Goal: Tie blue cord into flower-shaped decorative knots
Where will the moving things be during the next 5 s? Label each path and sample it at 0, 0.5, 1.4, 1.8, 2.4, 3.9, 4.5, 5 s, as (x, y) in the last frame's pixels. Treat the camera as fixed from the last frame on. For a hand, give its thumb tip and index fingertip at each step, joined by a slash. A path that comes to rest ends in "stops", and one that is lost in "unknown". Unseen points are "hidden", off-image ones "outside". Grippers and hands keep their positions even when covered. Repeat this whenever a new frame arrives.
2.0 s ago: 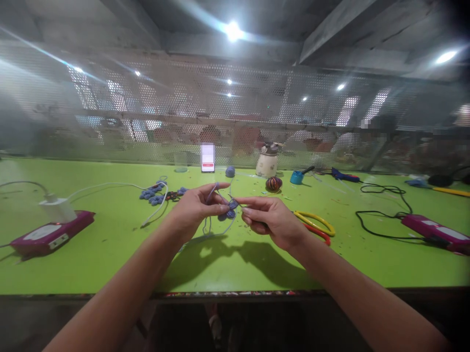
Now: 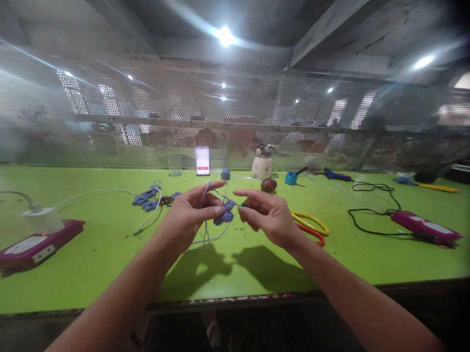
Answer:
left hand: (228, 208)/(225, 184) (227, 211)/(224, 186) (225, 210)/(218, 204) (234, 216)/(214, 171) (230, 209)/(208, 167) (227, 206)/(205, 176) (228, 210)/(213, 178) (227, 209)/(212, 178)
right hand: (238, 210)/(232, 195) (245, 209)/(236, 197) (242, 214)/(232, 201) (237, 216)/(225, 200) (241, 213)/(230, 202) (240, 210)/(230, 199) (248, 214)/(230, 210) (248, 215)/(230, 211)

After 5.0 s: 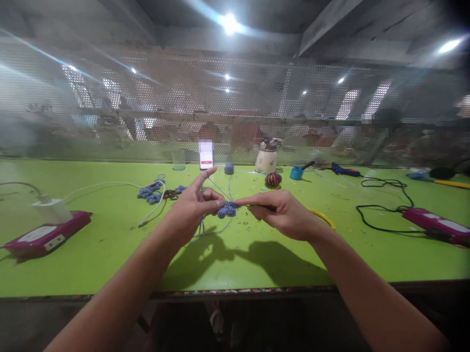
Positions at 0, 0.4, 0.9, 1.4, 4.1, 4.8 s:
blue yarn flower with trailing cord: (227, 210) (228, 211) (228, 200) (232, 199) (233, 210) (227, 203)
left hand: (231, 202)/(216, 171) (231, 202)/(217, 170) (233, 201)/(225, 164) (228, 196)/(209, 168) unknown
right hand: (252, 209)/(233, 204) (253, 211)/(231, 207) (237, 205)/(229, 197) (246, 203)/(235, 194) (247, 209)/(232, 206) (237, 208)/(230, 203)

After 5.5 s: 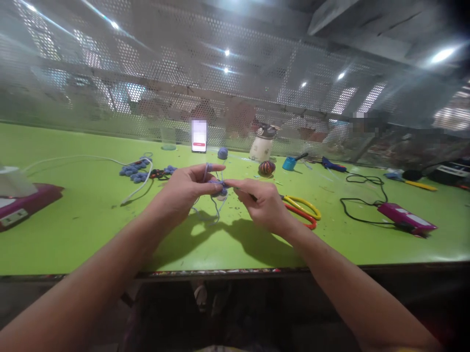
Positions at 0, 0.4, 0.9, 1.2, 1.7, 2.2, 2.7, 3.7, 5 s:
left hand: (225, 187)/(225, 168) (221, 186)/(224, 173) (222, 185)/(225, 169) (224, 186)/(230, 172) (224, 187)/(225, 163) (231, 193)/(227, 163) (232, 197)/(230, 169) (233, 199)/(229, 170) (231, 181)/(227, 158)
right hand: (239, 192)/(223, 183) (240, 196)/(221, 187) (237, 195)/(223, 180) (236, 191)/(226, 177) (236, 193)/(224, 180) (239, 195)/(225, 181) (239, 194)/(225, 182) (240, 196)/(225, 186) (237, 186)/(230, 173)

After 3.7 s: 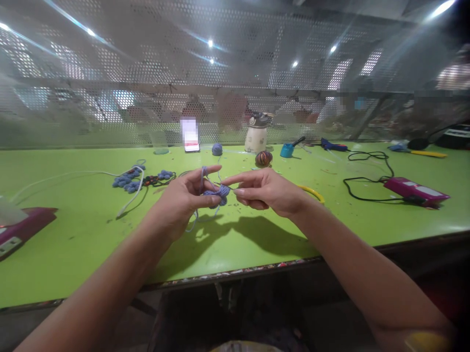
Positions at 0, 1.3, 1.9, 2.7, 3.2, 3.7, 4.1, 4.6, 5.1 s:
green-handled crochet hook: (238, 193) (235, 186) (246, 181) (246, 183) (244, 182) (244, 183) (234, 185) (236, 180) (241, 184)
left hand: (227, 198)/(221, 167) (221, 180)/(215, 156) (220, 185)/(214, 158) (219, 185)/(216, 165) (218, 185)/(215, 162) (219, 185)/(217, 160) (217, 184)/(213, 172) (223, 187)/(215, 173) (225, 190)/(201, 154)
right hand: (235, 194)/(218, 185) (228, 185)/(220, 171) (240, 186)/(228, 178) (241, 188)/(229, 184) (240, 187)/(228, 183) (241, 189)/(229, 185) (232, 187)/(223, 182) (233, 184)/(217, 167) (237, 185)/(223, 178)

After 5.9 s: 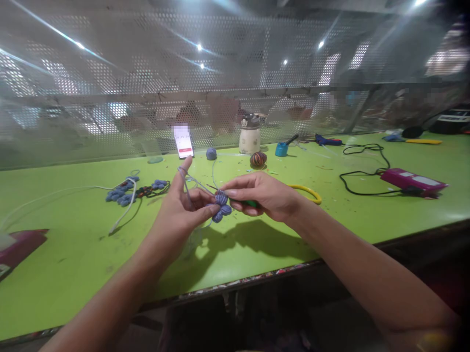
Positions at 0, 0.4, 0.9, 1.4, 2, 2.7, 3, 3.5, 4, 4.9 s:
blue yarn flower with trailing cord: (221, 206) (222, 210) (291, 268) (425, 183) (297, 206) (257, 245) (233, 238) (219, 229) (208, 222) (207, 208)
green-handled crochet hook: (234, 198) (227, 196) (297, 181) (462, 146) (313, 188) (273, 219) (247, 215) (234, 205) (221, 206) (220, 198)
left hand: (223, 208)/(189, 159) (225, 208)/(197, 164) (198, 188)/(193, 181) (126, 163)/(116, 203) (142, 195)/(147, 201) (156, 203)/(157, 241) (101, 168)/(144, 145) (143, 180)/(135, 223) (201, 188)/(203, 170) (211, 209)/(183, 166)
right hand: (225, 196)/(217, 196) (218, 203)/(220, 207) (310, 237)/(301, 253) (452, 155)/(400, 183) (313, 188)/(303, 197) (275, 230)/(264, 227) (249, 225)/(243, 222) (235, 219)/(229, 215) (217, 213)/(215, 214) (218, 203)/(207, 194)

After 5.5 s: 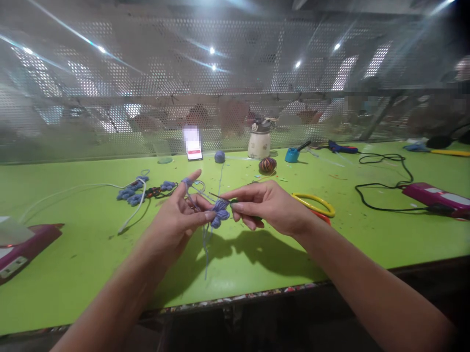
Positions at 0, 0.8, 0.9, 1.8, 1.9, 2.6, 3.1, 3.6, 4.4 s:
left hand: (221, 215)/(199, 174) (224, 217)/(197, 170) (224, 218)/(195, 169) (229, 216)/(195, 160) (230, 217)/(193, 161) (225, 219)/(197, 174) (223, 217)/(192, 173) (221, 212)/(191, 173) (217, 205)/(177, 165)
right hand: (230, 209)/(217, 198) (232, 213)/(215, 203) (232, 212)/(215, 203) (222, 212)/(229, 216) (224, 212)/(228, 215) (224, 212)/(227, 213) (228, 208)/(222, 203) (229, 209)/(219, 203) (233, 207)/(212, 196)

